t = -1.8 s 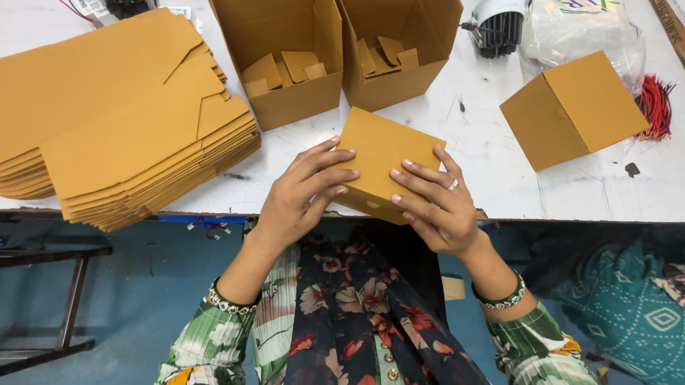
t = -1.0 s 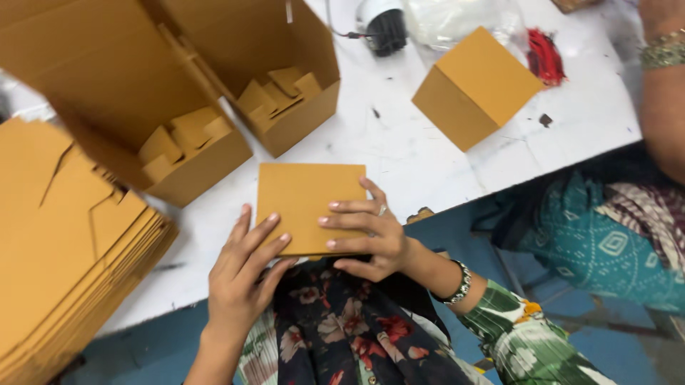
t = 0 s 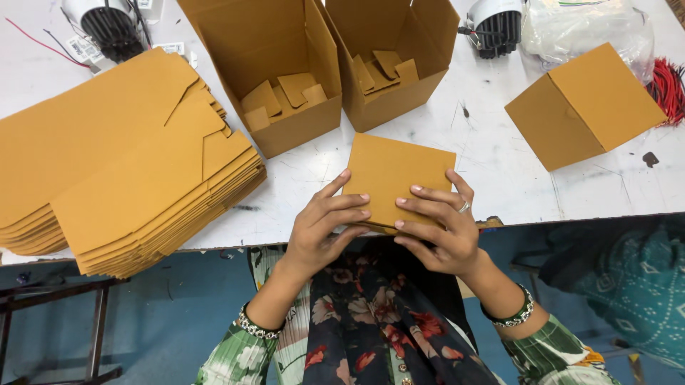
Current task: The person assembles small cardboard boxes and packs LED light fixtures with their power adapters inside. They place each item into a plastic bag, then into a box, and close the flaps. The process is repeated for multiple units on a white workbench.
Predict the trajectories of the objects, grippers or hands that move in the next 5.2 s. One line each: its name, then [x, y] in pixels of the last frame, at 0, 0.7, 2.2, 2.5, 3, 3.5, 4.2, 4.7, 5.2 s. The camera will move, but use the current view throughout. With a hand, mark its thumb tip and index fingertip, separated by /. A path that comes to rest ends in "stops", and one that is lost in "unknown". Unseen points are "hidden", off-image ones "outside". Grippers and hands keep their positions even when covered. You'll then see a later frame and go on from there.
closed brown cardboard box: [398, 182] [431, 176] outside outside outside [676, 72] [576, 56] outside outside
closed brown cardboard box: [583, 107] [583, 107] [583, 107] [583, 107] [583, 107] [571, 130] [489, 122] [368, 1] outside
brown cardboard box with tuck lid: [391, 64] [391, 64] [391, 64] [391, 64] [391, 64] [391, 64] [300, 209] [286, 208] [321, 180]
left hand: [368, 233]/[366, 213] [364, 224]/[364, 216] [323, 189]/[323, 176] [325, 190]/[325, 178] [328, 192]/[330, 180] [399, 150]/[383, 95] [282, 270]/[286, 257] [267, 265]/[270, 254] [304, 243]/[306, 229]
right hand: [395, 238]/[400, 224] [397, 231]/[403, 227] [639, 94]/outside [651, 103]/outside [615, 123]/outside [560, 147]/outside [473, 141]/[594, 95] [355, 27]/outside [404, 73]/[417, 33]

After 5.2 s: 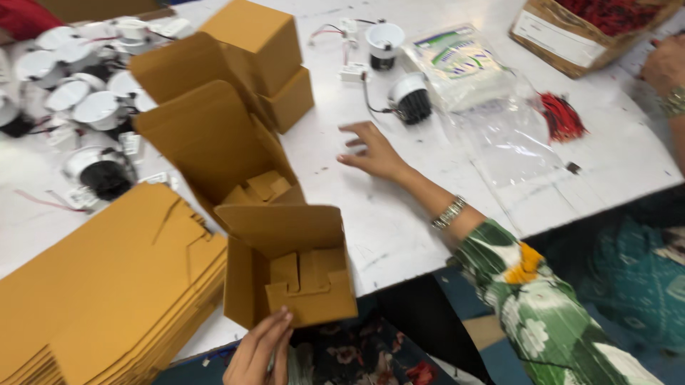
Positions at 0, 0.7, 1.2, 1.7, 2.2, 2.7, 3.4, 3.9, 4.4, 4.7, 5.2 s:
brown cardboard box with tuck lid: [289, 267] [304, 237] [310, 229] stops
clear plastic bag: [512, 150] [496, 176] [491, 211] [459, 258] [433, 305] [382, 328] [405, 337] [395, 323] [395, 338] [395, 330] [378, 347]
left hand: [288, 329]/[287, 315] [353, 314]/[346, 292] [389, 324]/[378, 289] [411, 295]/[416, 283] [403, 297]/[404, 284] [337, 298]/[348, 298] [357, 312]/[372, 307] [357, 299]/[363, 283] [381, 323]/[381, 304] [382, 318]/[376, 317] [356, 307]/[355, 326]
right hand: [342, 159]/[344, 129] [492, 181]/[494, 175] [514, 193]/[505, 201] [484, 218]/[482, 245] [457, 263]/[460, 231] [380, 337]/[389, 331] [391, 273]/[408, 284] [396, 267]/[403, 272] [389, 294]/[400, 285] [388, 291]/[406, 258] [371, 336]/[383, 329]

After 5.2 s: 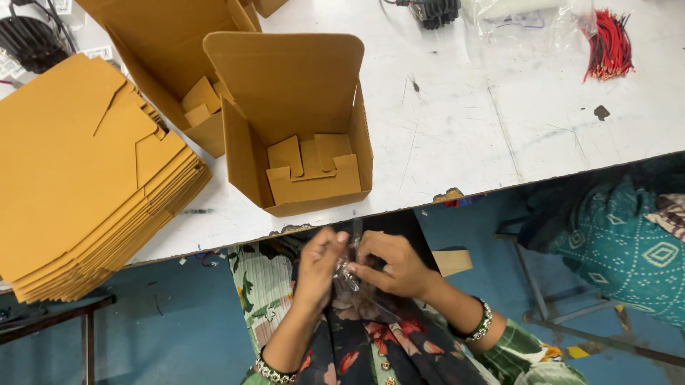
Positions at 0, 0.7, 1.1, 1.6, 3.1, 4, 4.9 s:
clear plastic bag: [359, 280] [344, 284] [352, 277] [351, 285] [339, 238] [332, 249] [361, 259]
white and black LED light with wired adapter: [435, 11] [435, 11] [435, 11] outside [368, 258] [350, 258] [353, 264]
left hand: [344, 236]/[339, 255] [332, 250]/[331, 247] [332, 269]/[324, 258] [329, 280]/[325, 272] [342, 246]/[338, 232] [360, 297]/[369, 279] [367, 319]/[362, 308]
right hand: [354, 267]/[367, 263] [361, 311]/[365, 299] [455, 39]/[459, 36] outside [369, 286]/[396, 227] [359, 278]/[384, 228] [380, 289]/[362, 248]

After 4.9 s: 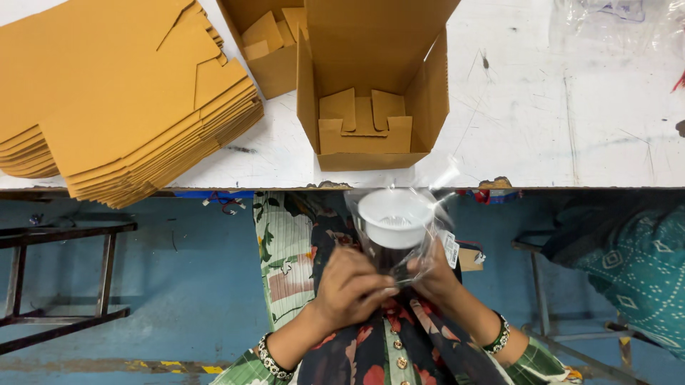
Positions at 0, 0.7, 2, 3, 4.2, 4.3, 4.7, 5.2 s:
clear plastic bag: [396, 230] [361, 228] [325, 238] [497, 201] [345, 120] [352, 118] [401, 109] [419, 108]
white and black LED light with wired adapter: [394, 230] [359, 228] [334, 237] [479, 194] [360, 118] [361, 117] [379, 126] [387, 122]
left hand: [394, 288]/[394, 276] [377, 291]/[385, 282] [329, 248]/[353, 230] [315, 168]/[254, 99] [306, 125]/[303, 85] [311, 122]/[287, 72] [366, 112]/[377, 87] [363, 104]/[372, 96]
right hand: [410, 262]/[395, 221] [393, 253]/[380, 222] [360, 289]/[363, 281] [496, 228]/[451, 151] [374, 142]/[371, 78] [379, 144]/[373, 86] [407, 138]/[411, 107] [371, 232]/[386, 198]

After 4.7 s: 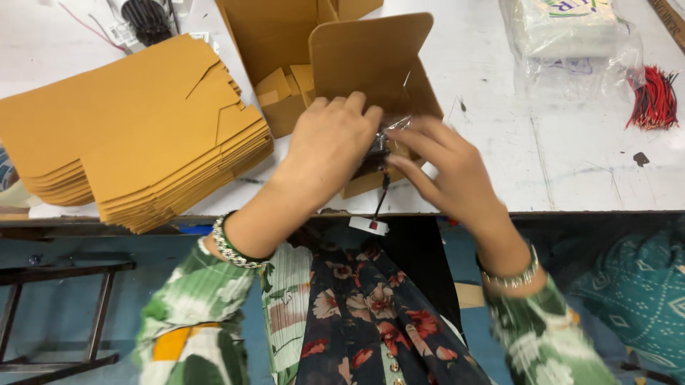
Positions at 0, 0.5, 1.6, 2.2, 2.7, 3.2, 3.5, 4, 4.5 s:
brown cardboard box with tuck lid: [372, 120] [365, 119] [369, 119] [365, 125] [364, 122] [370, 123] [370, 123] [370, 123] [374, 135]
clear plastic bag: [385, 137] [399, 139] [383, 143] [383, 153] [366, 158] [385, 154] stops
left hand: [362, 143]/[370, 122] [359, 137]/[366, 130] [359, 151]/[378, 137] [347, 161]/[380, 153] [350, 167]/[368, 159] [375, 148]/[374, 118] [394, 135]/[397, 124] [410, 155]/[413, 150] [369, 150]/[378, 139]
right hand: [397, 164]/[399, 138] [370, 255]/[383, 222] [467, 239]/[461, 207] [383, 105]/[400, 62] [377, 127]/[382, 108] [440, 111]/[440, 88] [462, 115]/[456, 95] [446, 105]/[426, 77] [434, 136]/[434, 97]

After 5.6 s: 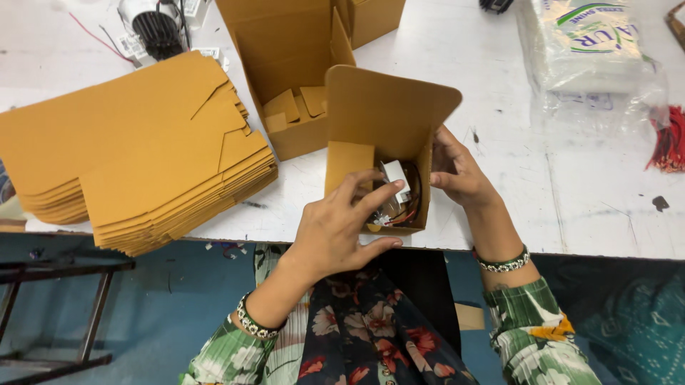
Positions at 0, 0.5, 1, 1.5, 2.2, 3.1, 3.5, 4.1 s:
brown cardboard box with tuck lid: [383, 160] [438, 166] [434, 167] [422, 185] [413, 181] stops
clear plastic bag: [383, 209] [437, 212] hidden hidden hidden hidden hidden hidden
white and black LED light with wired adapter: [379, 205] [430, 210] hidden hidden hidden hidden hidden hidden
left hand: [402, 243]/[399, 180] [434, 238]/[450, 183] [423, 234]/[426, 189] [413, 228]/[421, 195] [374, 218]/[386, 196] [386, 197]/[390, 179] [386, 198]/[392, 182] [363, 192]/[386, 181]
right hand: [434, 180]/[418, 121] [456, 180]/[454, 139] [544, 148]/[504, 91] [491, 159]/[434, 139] [404, 233]/[402, 163] [407, 218]/[399, 158] [406, 217]/[398, 161] [412, 215]/[397, 164]

